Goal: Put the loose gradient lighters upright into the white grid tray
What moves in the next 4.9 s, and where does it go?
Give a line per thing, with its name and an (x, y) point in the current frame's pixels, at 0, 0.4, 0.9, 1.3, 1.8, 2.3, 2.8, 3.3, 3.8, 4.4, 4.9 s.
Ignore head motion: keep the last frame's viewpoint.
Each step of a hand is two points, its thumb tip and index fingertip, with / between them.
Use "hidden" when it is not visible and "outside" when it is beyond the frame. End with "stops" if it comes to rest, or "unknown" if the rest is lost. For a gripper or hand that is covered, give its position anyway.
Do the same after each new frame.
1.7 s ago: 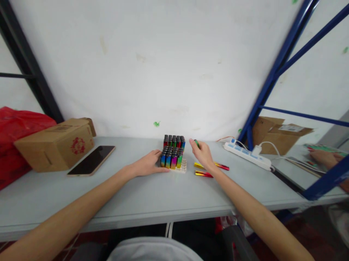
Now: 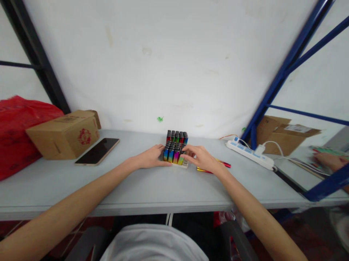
red-gold gradient lighter: (224, 164) (224, 164) (224, 164) (209, 148) (194, 146) (199, 145) (200, 145) (199, 146) (190, 152) stops
right hand: (182, 157)/(182, 154) (184, 154)/(191, 157) (214, 156)/(215, 154) (207, 147)/(206, 147) (193, 143)/(193, 145) (191, 142)/(199, 152) (192, 141)/(198, 152) (190, 143)/(195, 152) (187, 146)/(190, 153) (185, 151)/(188, 154) (206, 165)/(206, 160)

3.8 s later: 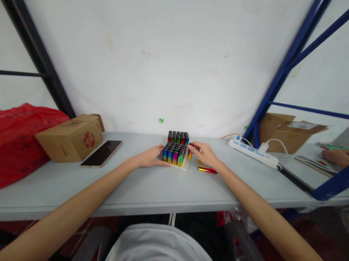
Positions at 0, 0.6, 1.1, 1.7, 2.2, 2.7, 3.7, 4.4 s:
silver-gold gradient lighter: (201, 162) (201, 162) (205, 161) (205, 142) (197, 145) (196, 146) (194, 153) (187, 156)
right hand: (188, 147)/(191, 153) (186, 151)/(189, 155) (208, 164)/(208, 160) (204, 140)/(204, 140) (192, 144)/(200, 152) (193, 146)/(201, 153) (192, 147)/(195, 151) (189, 153)/(195, 158)

